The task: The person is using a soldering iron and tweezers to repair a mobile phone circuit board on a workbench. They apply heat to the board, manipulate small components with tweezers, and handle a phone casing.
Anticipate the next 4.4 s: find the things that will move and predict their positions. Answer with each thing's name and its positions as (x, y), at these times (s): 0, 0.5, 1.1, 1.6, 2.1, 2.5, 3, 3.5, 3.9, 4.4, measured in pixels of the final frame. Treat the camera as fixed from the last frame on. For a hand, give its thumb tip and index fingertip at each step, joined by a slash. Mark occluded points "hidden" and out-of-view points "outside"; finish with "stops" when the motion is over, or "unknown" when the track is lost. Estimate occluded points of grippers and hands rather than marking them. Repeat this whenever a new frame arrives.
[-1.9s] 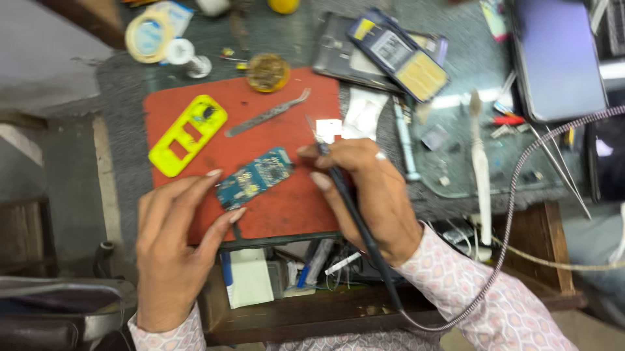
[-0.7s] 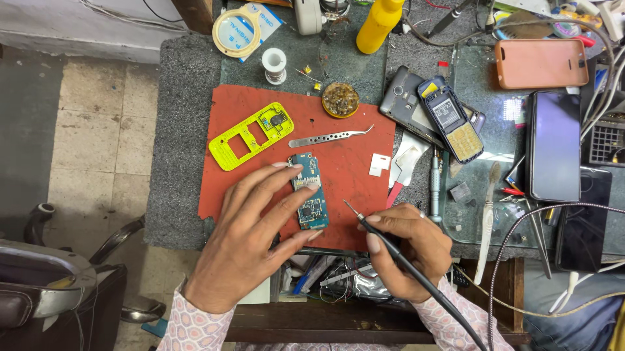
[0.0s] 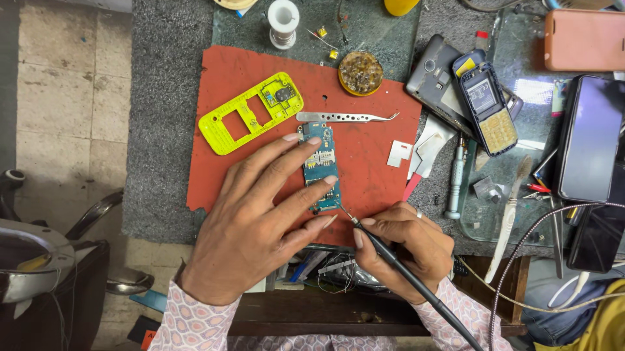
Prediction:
black soldering iron: (407, 275) (400, 264) (402, 265) (401, 265) (403, 265) (403, 270) (408, 270) (413, 280) stops
left hand: (325, 223)/(326, 186) (332, 224)/(328, 180) (330, 223)/(327, 180) (331, 224)/(328, 181) (332, 224)/(328, 180) (330, 222)/(326, 187) (309, 210)/(330, 180) (298, 207)/(328, 182) stops

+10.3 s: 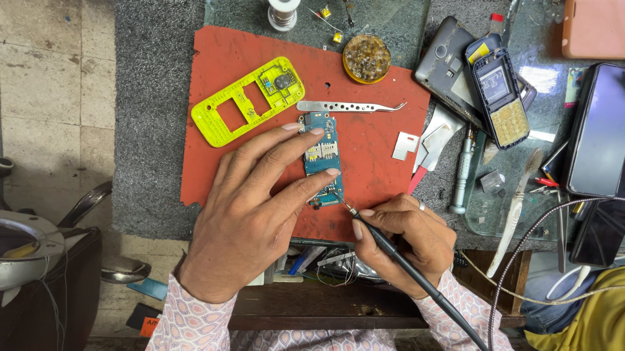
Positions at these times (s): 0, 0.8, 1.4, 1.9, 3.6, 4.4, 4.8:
blue phone circuit board: (322, 158) (322, 171) (323, 181) (322, 189) (325, 188) (326, 190) (312, 190)
black soldering iron: (408, 269) (411, 285) (449, 279) (447, 269) (437, 263) (460, 269) (452, 279)
tiny black wired component: (316, 206) (325, 219) (370, 195) (369, 179) (370, 181) (370, 188) (369, 191)
left hand: (301, 201)/(329, 178) (291, 224)/(321, 188) (326, 213)/(325, 163) (337, 208)/(326, 166) (339, 209)/(328, 170) (338, 208)/(330, 168) (324, 205)/(314, 167)
right hand: (357, 221)/(373, 218) (367, 237)/(379, 226) (404, 231)/(414, 214) (386, 224)/(401, 212) (380, 218)/(397, 210) (396, 225)/(410, 218) (395, 225)/(412, 221)

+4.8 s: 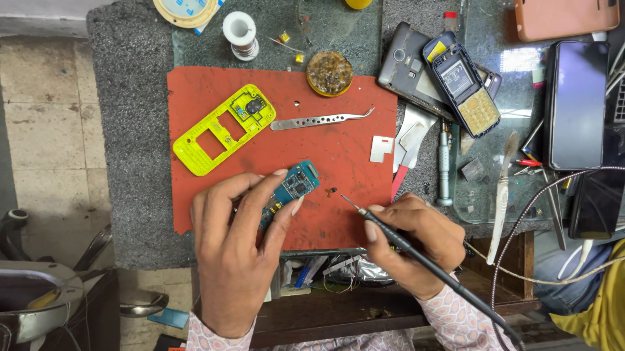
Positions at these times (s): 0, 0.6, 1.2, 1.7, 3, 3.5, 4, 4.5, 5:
black soldering iron: (428, 263) (405, 262) stops
right hand: (369, 218)/(384, 212) (342, 212)/(354, 201) stops

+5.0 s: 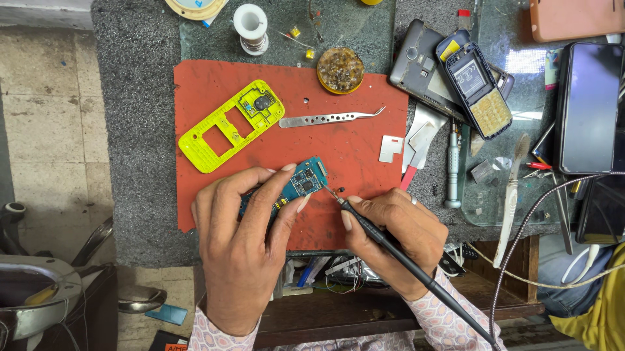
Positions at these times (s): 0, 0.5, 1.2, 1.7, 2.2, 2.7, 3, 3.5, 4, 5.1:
blue phone circuit board: (288, 191) (287, 192) (286, 191) (286, 191) (286, 191) (286, 191) (287, 192) (286, 192) (286, 191) (282, 208)
left hand: (303, 205)/(288, 168) (302, 204)/(288, 168) (301, 204)/(288, 167) (301, 203)/(288, 167) (301, 204)/(288, 167) (301, 202)/(288, 166) (301, 204)/(288, 167) (301, 203)/(289, 168) (300, 202)/(288, 167) (273, 219)/(287, 187)
right hand: (346, 214)/(358, 203) (347, 212)/(358, 201) (348, 213)/(358, 202) (346, 213)/(357, 203) (346, 212)/(357, 201) (346, 212)/(357, 200) (347, 214)/(358, 202) (349, 213)/(357, 202) (347, 211)/(357, 201) (364, 208)/(373, 199)

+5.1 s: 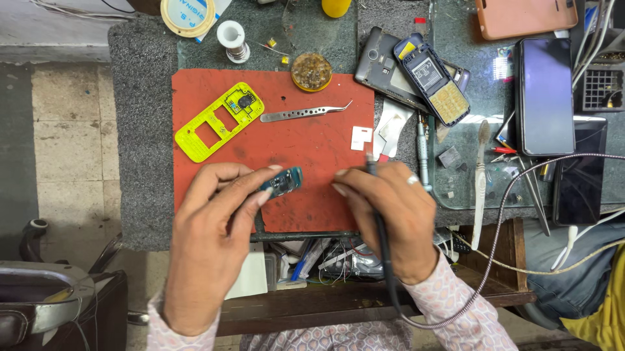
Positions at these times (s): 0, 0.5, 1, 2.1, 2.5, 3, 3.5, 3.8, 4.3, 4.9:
blue phone circuit board: (269, 186) (305, 191) (307, 169) (299, 168) stops
black soldering iron: (383, 234) (411, 264) (406, 257) (372, 264) (366, 265) (365, 261) (365, 260) (373, 257) (368, 257) (387, 241)
tiny black wired component: hidden hidden hidden (311, 239) (306, 238) (307, 236) (306, 237) (308, 240) (302, 241) (271, 193)
left hand: (262, 198)/(273, 167) (295, 187)/(318, 180) (320, 203)/(311, 156) (298, 241)/(298, 236) (296, 243)/(295, 236) (293, 240)/(287, 223) (297, 246)/(289, 226) (303, 250)/(294, 235) (293, 247)/(286, 237) (271, 207)/(263, 196)
right hand: (343, 187)/(346, 175) (368, 224)/(383, 213) (363, 220)/(378, 206) (322, 249)/(334, 228) (313, 248)/(324, 228) (318, 240)/(323, 222) (317, 243)/(325, 223) (324, 243)/(333, 224) (317, 247)/(325, 226) (359, 203)/(352, 181)

